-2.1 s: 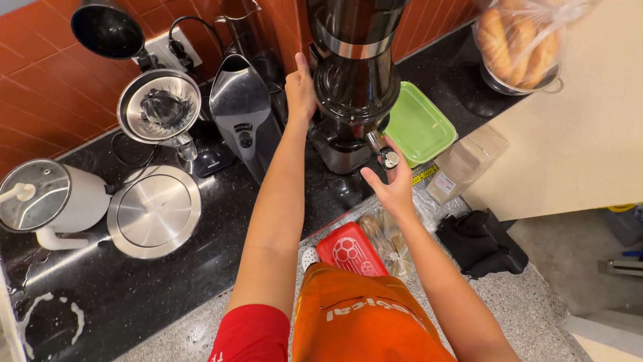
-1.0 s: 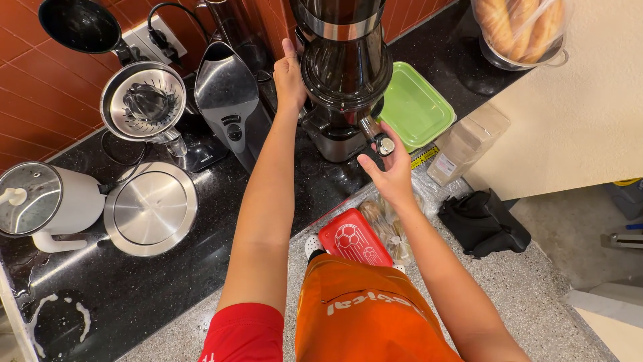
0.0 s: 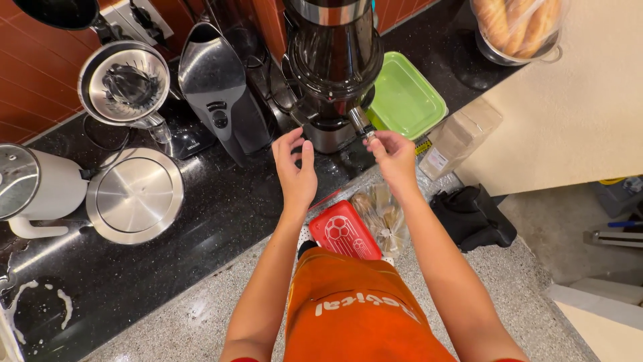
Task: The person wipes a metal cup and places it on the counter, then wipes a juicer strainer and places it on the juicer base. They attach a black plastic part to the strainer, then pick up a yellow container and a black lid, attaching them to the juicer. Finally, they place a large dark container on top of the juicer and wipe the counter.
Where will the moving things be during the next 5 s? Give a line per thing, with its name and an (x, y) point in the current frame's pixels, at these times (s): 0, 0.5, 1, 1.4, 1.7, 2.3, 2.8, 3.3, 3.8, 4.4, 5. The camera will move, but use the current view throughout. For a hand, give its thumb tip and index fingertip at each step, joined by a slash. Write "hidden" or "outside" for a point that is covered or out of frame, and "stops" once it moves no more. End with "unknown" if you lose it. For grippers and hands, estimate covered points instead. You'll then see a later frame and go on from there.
left hand: (308, 143)/(302, 129) (305, 139)/(301, 129) (299, 114)/(305, 125) (322, 167)/(325, 177) (331, 292)/(322, 266) outside/(359, 336) outside outside outside outside outside
right hand: (372, 140)/(373, 134) (369, 144)/(370, 152) (340, 182)/(340, 186) (353, 225)/(351, 226) (483, 198)/(446, 196) (333, 314)/(308, 329) outside outside outside outside outside

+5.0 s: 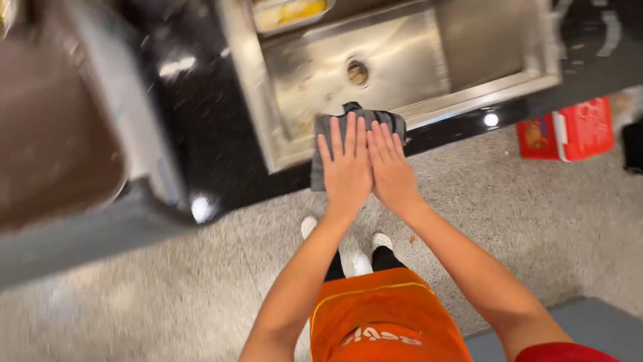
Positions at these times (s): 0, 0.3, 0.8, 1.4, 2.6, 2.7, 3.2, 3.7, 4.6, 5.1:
gray cleaning cloth: (358, 143) (501, 107) outside outside outside outside outside (415, 143) (196, 90) (200, 91)
left hand: (366, 150)/(358, 119) (487, 120)/(491, 84) outside outside outside outside outside (417, 155)/(394, 137) (213, 86)/(174, 67) (405, 249)/(393, 241)
right hand: (371, 163)/(372, 131) (482, 126)/(497, 100) (578, 5)/outside outside outside outside outside (423, 155)/(409, 132) (214, 85)/(188, 56) (455, 201)/(445, 207)

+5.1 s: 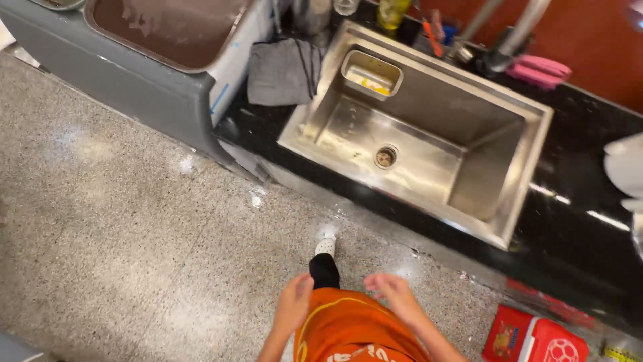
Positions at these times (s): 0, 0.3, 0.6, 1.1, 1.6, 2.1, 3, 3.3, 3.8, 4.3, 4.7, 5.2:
left hand: (314, 276)/(312, 267) (386, 303)/(383, 270) (456, 361)/(447, 311) (389, 210)/(399, 209) (417, 94)/(423, 108) (449, 119)/(450, 129) (486, 50)/(496, 58) (427, 146)/(415, 146) (388, 173)/(390, 164) (401, 292)/(419, 282) outside outside
right hand: (379, 275)/(369, 277) (447, 275)/(411, 265) (474, 296)/(431, 276) (466, 152)/(456, 145) (461, 76)/(488, 50) (451, 126)/(445, 119) (441, 136)/(441, 150) (437, 163)/(442, 166) (406, 174)/(413, 172) (410, 287)/(429, 270) outside outside

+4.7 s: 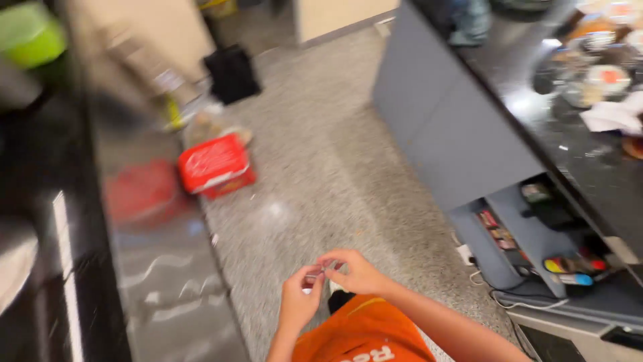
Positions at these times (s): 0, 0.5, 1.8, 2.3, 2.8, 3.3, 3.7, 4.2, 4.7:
left hand: (323, 277)/(322, 268) (353, 163)/(343, 163) (415, 35)/(425, 35) (438, 48)/(448, 57) (362, 143)/(366, 159) (343, 262)/(343, 277) outside outside outside
right hand: (327, 274)/(319, 264) (386, 160)/(392, 156) (437, 23)/(448, 19) (421, 62)/(433, 69) (329, 159)/(335, 168) (276, 271)/(278, 281) outside outside outside

